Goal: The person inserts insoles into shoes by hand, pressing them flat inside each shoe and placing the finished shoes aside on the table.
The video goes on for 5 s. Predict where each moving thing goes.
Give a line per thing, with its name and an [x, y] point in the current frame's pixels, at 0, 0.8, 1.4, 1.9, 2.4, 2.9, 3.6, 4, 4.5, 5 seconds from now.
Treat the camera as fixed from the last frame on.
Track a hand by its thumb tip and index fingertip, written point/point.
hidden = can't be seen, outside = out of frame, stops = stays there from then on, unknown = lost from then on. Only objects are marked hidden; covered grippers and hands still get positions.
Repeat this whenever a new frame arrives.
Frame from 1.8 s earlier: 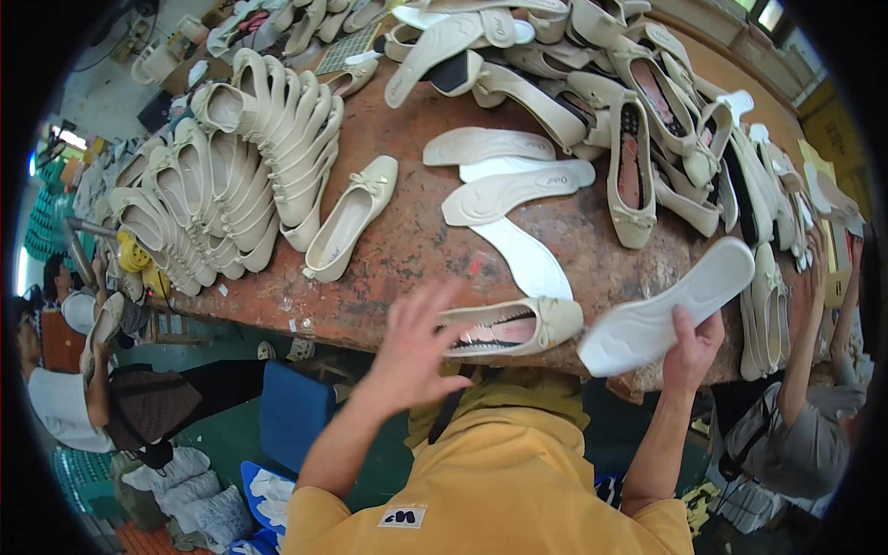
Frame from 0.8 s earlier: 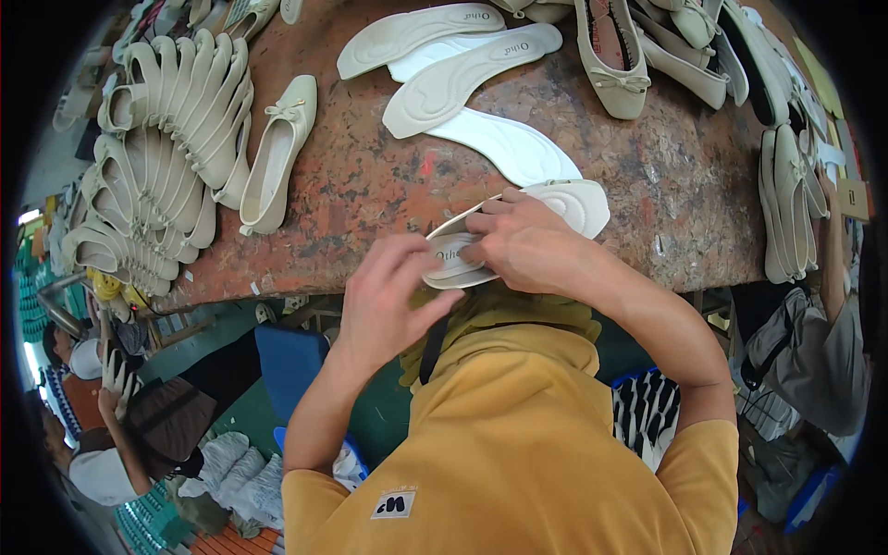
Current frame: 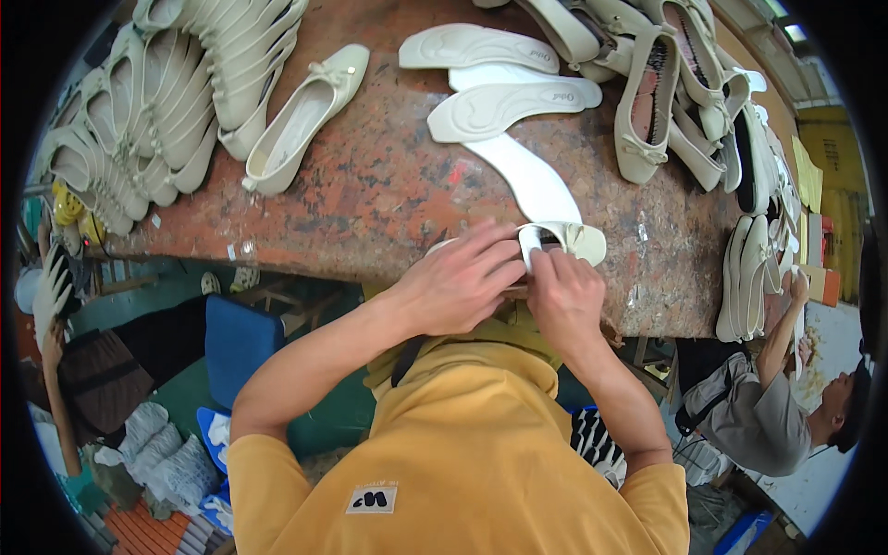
cream ballet flat with bow: [527, 250] [566, 237] [339, 111] [299, 89] stops
cream ballet flat with bow: [647, 104] [647, 104] [647, 104] [647, 104] [647, 104] [636, 141] [518, 245] [517, 246] [517, 246] [542, 229]
cream and white insole: [527, 176] [527, 176] [474, 140] [581, 198] [617, 281] [656, 291] [531, 245] [530, 245] [534, 238] [535, 223]
cream and white insole: [493, 76] [493, 76] [493, 76] [539, 135] [459, 84] [467, 95] [477, 111] stops
cream and white insole: hidden hidden hidden [555, 267] [513, 147] stops
cream and white insole: [511, 107] [511, 107] [511, 107] [556, 77] [528, 83] stops
cream and white insole: [477, 49] [477, 49] [477, 49] [432, 78] [394, 28] stops
left hand: [485, 298]/[518, 261] [535, 265]/[579, 188] [297, 201]/[293, 180] [498, 203]/[493, 121] [474, 111]/[532, 80] [592, 98]/[596, 91] [450, 271]/[450, 227] [447, 278]/[451, 226] [453, 284]/[452, 268] [487, 285]/[524, 241]
right hand: [536, 279]/[547, 275] [561, 283]/[559, 257] [480, 166]/[487, 135] [562, 222]/[551, 201] [615, 290]/[621, 251] [633, 287]/[653, 280] [504, 266]/[484, 250] [486, 268]/[477, 261] [555, 264]/[556, 248] [536, 254]/[541, 243]

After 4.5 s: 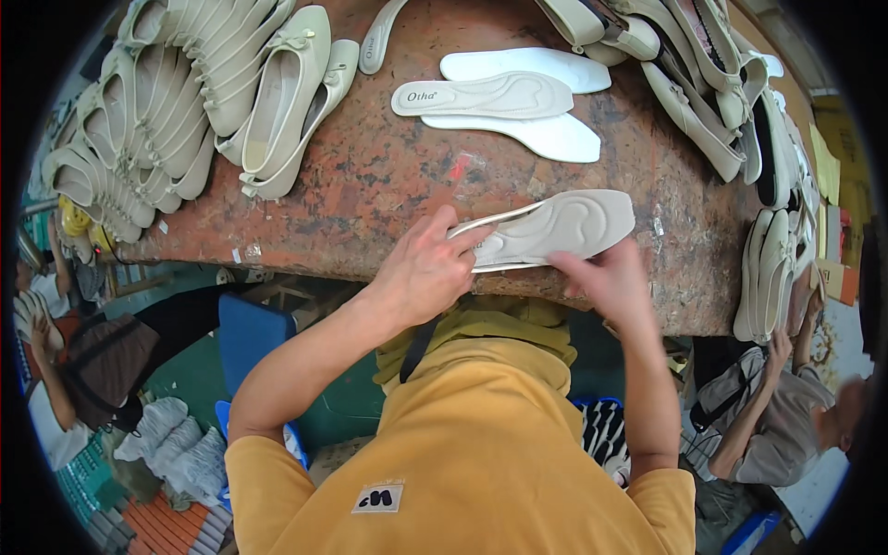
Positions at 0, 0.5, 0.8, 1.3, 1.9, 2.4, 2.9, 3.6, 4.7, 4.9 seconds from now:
cream ballet flat with bow: [527, 239] [553, 222] [523, 227] [579, 228] [261, 52] [270, 75] stops
cream ballet flat with bow: [622, 33] [622, 33] [622, 33] [622, 33] [622, 33] [622, 33] [620, 24] [512, 232] [503, 242] [515, 240]
cream and white insole: [481, 97] [481, 97] [481, 97] [481, 97] [473, 100] [534, 91] [638, 256] [582, 238] [506, 243] [520, 241]
cream and white insole: [524, 135] [524, 135] [524, 135] [524, 135] [524, 135] [524, 174] [506, 118] stops
left hand: [462, 278]/[461, 262] [496, 280]/[534, 233] [521, 269]/[564, 233] [536, 263]/[595, 197] [268, 140]/[258, 113] [513, 160]/[514, 112] [617, 38]/[595, 20] [439, 282]/[453, 261] [435, 293]/[436, 270] [442, 287]/[440, 270]
right hand: [567, 257]/[570, 240] [547, 247]/[552, 236] [567, 267]/[586, 180] [583, 281]/[586, 250] [468, 115]/[469, 87] [544, 85]/[535, 83] [613, 258]/[649, 246] [596, 260]/[597, 245] [537, 233]/[542, 199] [543, 255]/[545, 234]

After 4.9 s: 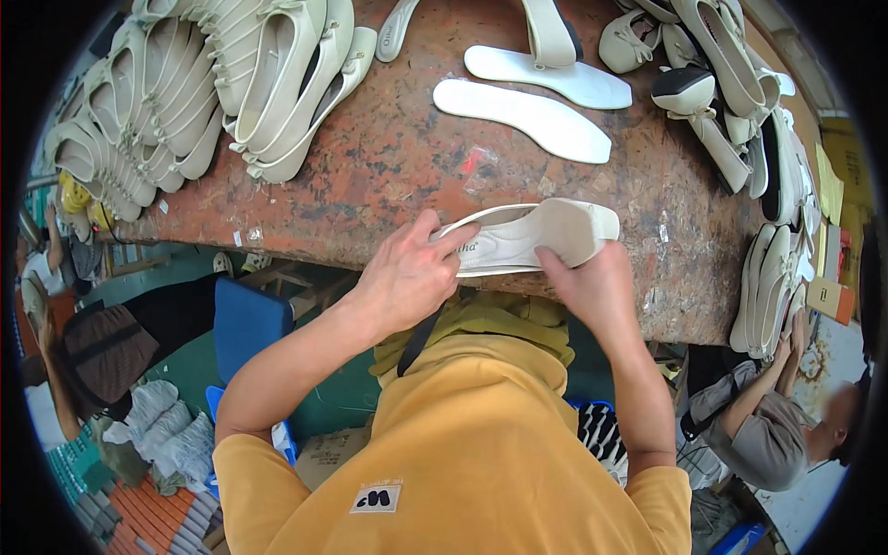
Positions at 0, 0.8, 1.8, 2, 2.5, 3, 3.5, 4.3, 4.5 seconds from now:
cream ballet flat with bow: [524, 239] [516, 234] [433, 172] [251, 7] [265, 45] stops
cream ballet flat with bow: [715, 146] [715, 146] [715, 146] [715, 146] [715, 146] [654, 144] [583, 165] [521, 245] [533, 245]
cream and white insole: [524, 118] [524, 118] [513, 108] [538, 117] [621, 245] [618, 249] [617, 269] [524, 244] [531, 244]
left hand: [446, 281]/[445, 264] [483, 282]/[545, 238] [354, 230]/[340, 209] [276, 94]/[262, 73] [563, 108]/[581, 63] [625, 183]/[627, 164] [542, 227]/[518, 199] [454, 283]/[462, 219] [461, 289]/[464, 246]
right hand: [550, 255]/[553, 234] [565, 269]/[577, 208] [519, 131]/[517, 98] [532, 138]/[524, 114] [599, 248]/[622, 239] [592, 245]/[619, 238] [605, 291]/[633, 267] [500, 268]/[486, 254] [502, 266]/[493, 252]

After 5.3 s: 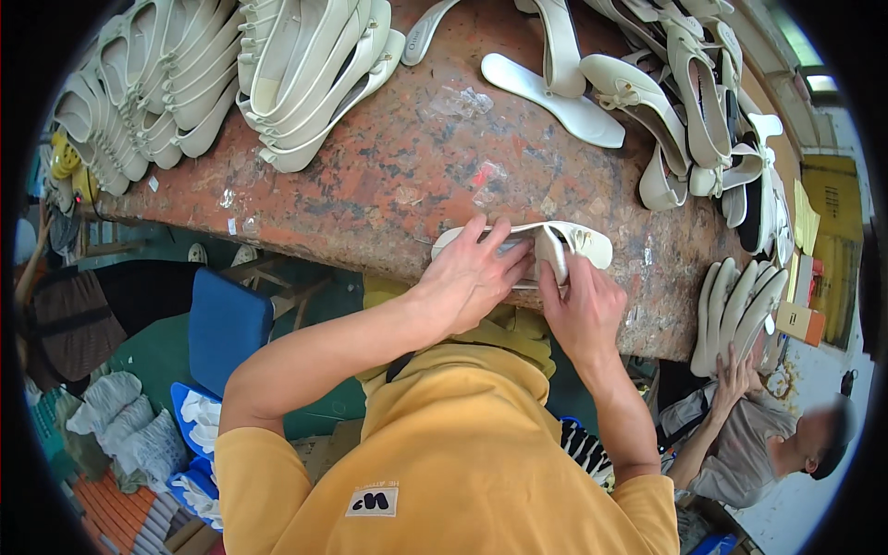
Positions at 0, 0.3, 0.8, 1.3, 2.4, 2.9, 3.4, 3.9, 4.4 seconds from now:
cream ballet flat with bow: [524, 253] [522, 251] [534, 235] [509, 253] [316, 115] stops
cream ballet flat with bow: [698, 94] [698, 94] [698, 94] [698, 94] [643, 169] [524, 249] [521, 248] [519, 250] [537, 247]
cream and white insole: [544, 254] [521, 255] hidden hidden hidden hidden hidden hidden hidden
cream and white insole: [552, 100] [552, 100] [552, 100] [559, 99] [656, 277] [542, 247] [524, 248] [518, 252] [529, 245]
left hand: [492, 289]/[521, 250] [472, 308]/[524, 270] [494, 266]/[524, 187] [427, 272]/[442, 253] [581, 221]/[580, 186] [443, 276]/[448, 230] [448, 289]/[445, 251] [436, 288]/[443, 265] [473, 307]/[521, 252]
right hand: [541, 271]/[554, 256] [548, 294]/[554, 246] [558, 291]/[560, 265] [532, 123]/[527, 100] [630, 279]/[656, 274] [509, 272]/[497, 254] [482, 272]/[478, 266] [534, 266]/[543, 245] [539, 270]/[543, 263]

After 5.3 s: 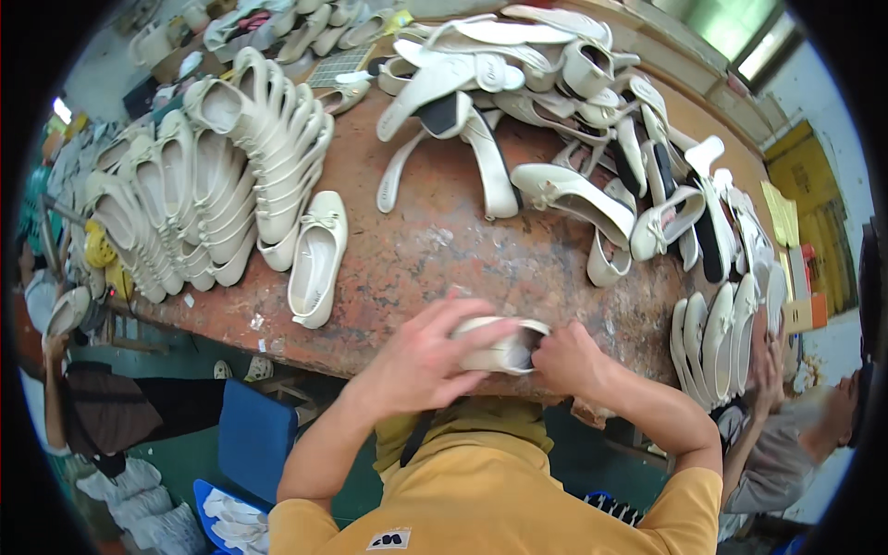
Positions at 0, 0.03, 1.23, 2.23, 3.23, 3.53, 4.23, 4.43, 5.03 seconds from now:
cream ballet flat with bow: [499, 345] [486, 346] [309, 244] stops
cream ballet flat with bow: [488, 166] [488, 166] [482, 197] [491, 352] [501, 342] [484, 355] [486, 338] [550, 329] [332, 231]
cream and white insole: [397, 169] [397, 169] [612, 380] [493, 354] [477, 348] [487, 358] hidden hidden hidden
left hand: [493, 369]/[529, 325] [468, 371]/[495, 333] [489, 238]/[479, 235] [430, 382]/[426, 339] [452, 384]/[476, 356] [449, 408]/[493, 360] [464, 372]/[468, 311] [533, 363]/[569, 316] [330, 329]/[316, 319]
right hand: [541, 357]/[542, 341] [529, 354]/[524, 339] [610, 376]/[617, 362] [465, 367]/[462, 357] [485, 376]/[486, 357] [517, 378]/[519, 335] [523, 364]/[525, 324] [541, 359]/[541, 334] [380, 106]/[362, 98]

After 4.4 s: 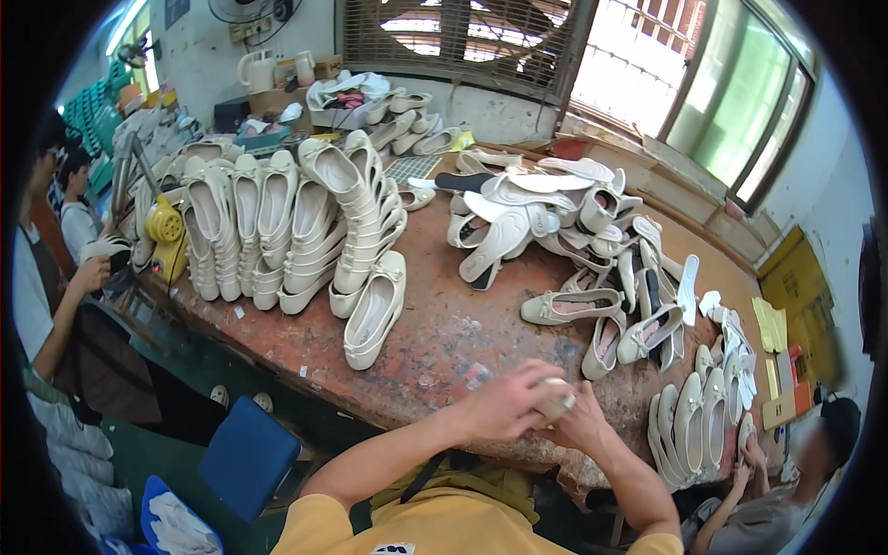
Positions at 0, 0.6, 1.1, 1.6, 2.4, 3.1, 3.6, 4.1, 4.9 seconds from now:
cream ballet flat with bow: [548, 402] [401, 305] [398, 329] [384, 303] [372, 289] stops
cream ballet flat with bow: [413, 197] [413, 197] [413, 197] [413, 197] [421, 239] [491, 392] [503, 399] [500, 403] [510, 396]
cream and white insole: [423, 182] [423, 182] [421, 187] [480, 252] [510, 377] [541, 400] [501, 405] stops
left hand: [535, 417]/[564, 379] [380, 370]/[371, 360] [383, 367]/[370, 365] [383, 350]/[370, 347] [435, 271]/[430, 249] [443, 414]/[460, 394] [450, 421]/[453, 389] [438, 434]/[434, 416] [465, 440]/[491, 404]
right hand: [536, 435]/[539, 416] [446, 218]/[433, 207] [403, 207]/[426, 190] [498, 307]/[498, 280] [517, 393]/[512, 373] [545, 415]/[549, 403] [484, 415]/[476, 408] [489, 420]/[488, 403] [498, 433]/[500, 411]

